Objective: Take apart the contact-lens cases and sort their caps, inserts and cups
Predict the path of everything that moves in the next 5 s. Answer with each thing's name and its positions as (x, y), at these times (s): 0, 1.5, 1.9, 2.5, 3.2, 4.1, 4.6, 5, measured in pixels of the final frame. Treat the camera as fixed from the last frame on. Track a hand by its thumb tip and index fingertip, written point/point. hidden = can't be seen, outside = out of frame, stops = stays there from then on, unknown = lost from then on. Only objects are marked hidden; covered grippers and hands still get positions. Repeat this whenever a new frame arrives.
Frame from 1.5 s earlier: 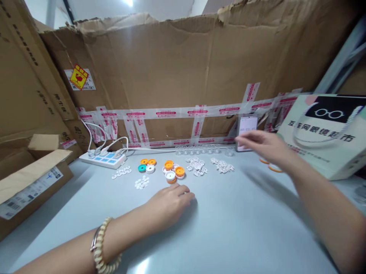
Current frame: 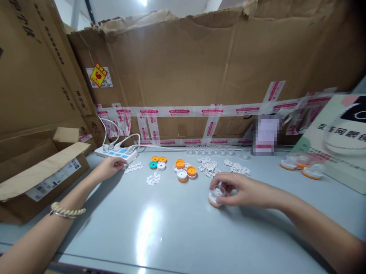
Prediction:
orange cap: (215, 203) (194, 204) (195, 206) (196, 206) hidden hidden hidden hidden
white round inner lid: (216, 199) (195, 199) (195, 201) (196, 201) (194, 200) (190, 201) stops
clear plastic cup: (218, 190) (197, 193) (199, 197) (200, 198) (197, 195) (258, 157) (244, 154) (240, 157)
right hand: (217, 201)/(213, 194) (197, 205)/(197, 197) (197, 206)/(196, 197) (196, 208)/(199, 197) (188, 206)/(201, 197) (256, 161)/(257, 158) (239, 156)/(242, 151) (234, 146)/(240, 145)

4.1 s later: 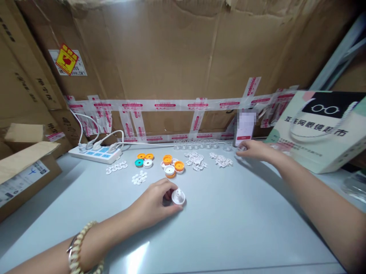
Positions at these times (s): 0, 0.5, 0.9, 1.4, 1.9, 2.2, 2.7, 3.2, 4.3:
clear plastic cup: (240, 148) (228, 146) (225, 149) (225, 149) (225, 149) (225, 149) hidden hidden hidden
white lens holder insert: (180, 194) (181, 197) (181, 197) (181, 194) (182, 195) (187, 181) (191, 158) (184, 136) (189, 153)
left hand: (180, 207)/(180, 199) (181, 210)/(181, 200) (182, 209)/(182, 200) (183, 208)/(178, 203) (183, 208)/(176, 208) (182, 206)/(184, 199) (179, 163)/(182, 152) (191, 143)/(189, 139) (182, 159)/(187, 158)
right hand: (238, 153)/(238, 150) (223, 149)/(225, 145) (219, 139)/(224, 138) (180, 200)/(178, 202) (187, 199)/(177, 202) (189, 185)/(179, 177) (192, 159)/(188, 149) (189, 140)/(191, 144) (187, 150)/(178, 153)

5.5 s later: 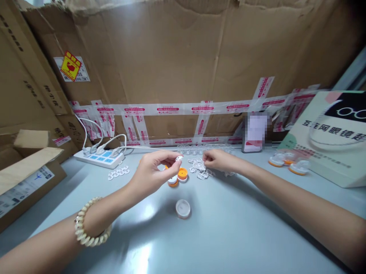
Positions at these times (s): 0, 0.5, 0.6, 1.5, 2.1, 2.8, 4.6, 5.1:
white lens holder insert: (178, 160) (180, 158) (181, 158) (183, 164) (185, 165) (181, 156) hidden hidden
left hand: (181, 162)/(184, 162) (183, 161)/(186, 159) (184, 160)/(184, 157) (173, 167)/(183, 162) (176, 170)/(185, 167) (182, 162)/(182, 155) unknown
right hand: (207, 164)/(205, 165) (200, 160)/(201, 163) (194, 157)/(194, 161) (185, 164)/(174, 161) (183, 167)/(178, 165) (188, 156)/(190, 157) (222, 162)/(243, 164) (185, 219)/(182, 192)

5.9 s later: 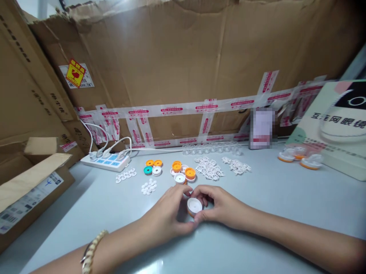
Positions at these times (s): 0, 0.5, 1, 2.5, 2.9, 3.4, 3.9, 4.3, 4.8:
white round inner lid: (194, 206) (195, 204) (192, 162) (185, 168) stops
small white plastic gear: hidden hidden (185, 210) (188, 208) (173, 198) (158, 188) (147, 180) hidden hidden
small white plastic gear: hidden hidden (191, 207) (193, 210) (196, 213) (198, 214) (196, 214) (196, 213) hidden
left hand: (196, 223)/(195, 194) (198, 217)/(192, 194) (189, 219)/(191, 200) (188, 211)/(188, 213) (190, 215)/(188, 215) (180, 207)/(181, 213) (145, 180)/(148, 183) (174, 193)/(177, 195) (192, 209)/(192, 216)
right hand: (193, 224)/(195, 207) (193, 213)/(193, 207) (193, 166)/(187, 159) (193, 221)/(185, 203) (192, 224)/(192, 215) (195, 222)/(192, 217) (195, 222)/(189, 214) (197, 222)/(190, 213) (196, 222)/(199, 222)

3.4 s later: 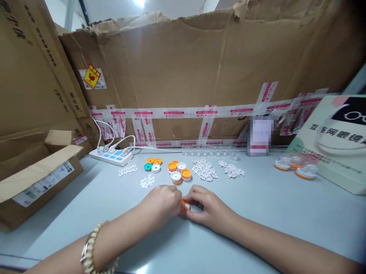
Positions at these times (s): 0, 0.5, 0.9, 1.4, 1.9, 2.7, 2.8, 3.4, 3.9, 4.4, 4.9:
small white plastic gear: (155, 181) (146, 174) hidden hidden hidden hidden hidden hidden hidden hidden hidden
small white plastic gear: (188, 206) (186, 205) (186, 205) hidden hidden (147, 181) (148, 181) hidden hidden hidden hidden
left hand: (172, 199)/(173, 204) (144, 174)/(147, 177) (168, 186)/(171, 188) (183, 202)/(183, 207) (185, 202)/(182, 205) (145, 179)/(140, 183) (149, 181)/(144, 185) (183, 200)/(179, 203) (182, 205)/(180, 206) (183, 200)/(180, 203) (123, 178)/(123, 181)
right hand: (184, 212)/(182, 208) (184, 212)/(180, 205) (186, 212)/(180, 205) (185, 213)/(187, 212) (186, 211)/(187, 212) (184, 211)/(179, 201) (184, 211)/(179, 201) (184, 209)/(180, 204) (184, 209)/(181, 206) (183, 209)/(182, 207) (184, 210)/(179, 202)

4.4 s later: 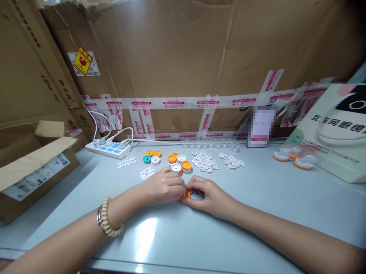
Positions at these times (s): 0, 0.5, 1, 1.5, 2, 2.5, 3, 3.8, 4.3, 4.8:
orange cap: (186, 195) (184, 196) (184, 195) (184, 194) (186, 193) (148, 153) stops
white disc gear: hidden (184, 195) (184, 195) (184, 194) (186, 193) (185, 195) (185, 195) (188, 192) (188, 193) (131, 156)
orange and clear contact-lens case: hidden hidden hidden hidden (290, 154) (290, 154) (290, 154) (290, 154) (292, 162) (253, 191)
left hand: (184, 191)/(181, 194) (121, 170)/(122, 173) (121, 174)/(122, 177) (166, 195)/(168, 186) (185, 200)/(185, 193) (149, 155)/(147, 153) (152, 152)/(148, 149) (185, 195)/(190, 199) (184, 193)/(187, 198) (131, 160)/(131, 160)
right hand: (185, 200)/(183, 198) (186, 201)/(180, 193) (186, 202)/(180, 194) (187, 203)/(180, 191) (190, 204)/(181, 187) (191, 207)/(184, 185) (191, 206)/(185, 185) (282, 140)/(289, 136) (281, 155)/(285, 153) (236, 190)/(239, 187)

